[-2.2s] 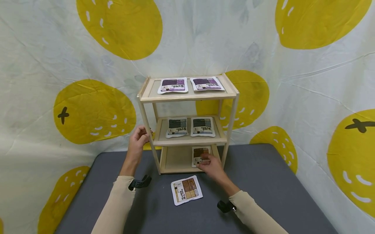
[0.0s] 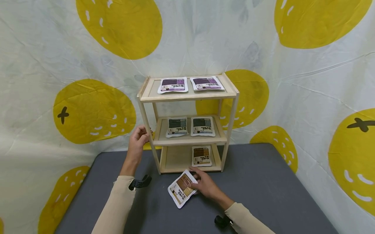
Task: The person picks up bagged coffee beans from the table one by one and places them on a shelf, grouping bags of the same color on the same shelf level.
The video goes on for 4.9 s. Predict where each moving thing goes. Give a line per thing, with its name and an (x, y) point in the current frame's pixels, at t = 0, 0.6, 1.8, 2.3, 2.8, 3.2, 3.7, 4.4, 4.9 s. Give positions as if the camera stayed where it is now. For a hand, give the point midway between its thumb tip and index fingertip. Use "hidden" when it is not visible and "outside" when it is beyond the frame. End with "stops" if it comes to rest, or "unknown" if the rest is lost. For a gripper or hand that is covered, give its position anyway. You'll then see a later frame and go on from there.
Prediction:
brown and white coffee bag: (183, 189) (185, 189) (183, 183) (182, 176) (182, 170) (179, 166) (178, 161) (177, 157) (179, 156)
right hand: (192, 178) (189, 183) (188, 177) (189, 170) (187, 165) (185, 160) (184, 156) (183, 151) (188, 149)

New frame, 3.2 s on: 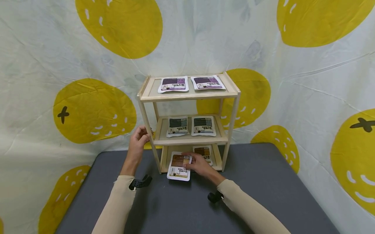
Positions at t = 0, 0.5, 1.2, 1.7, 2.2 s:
brown and white coffee bag: (180, 166) (178, 161) (178, 157) stops
right hand: (185, 160) (184, 156) (184, 151) (189, 149) (187, 149)

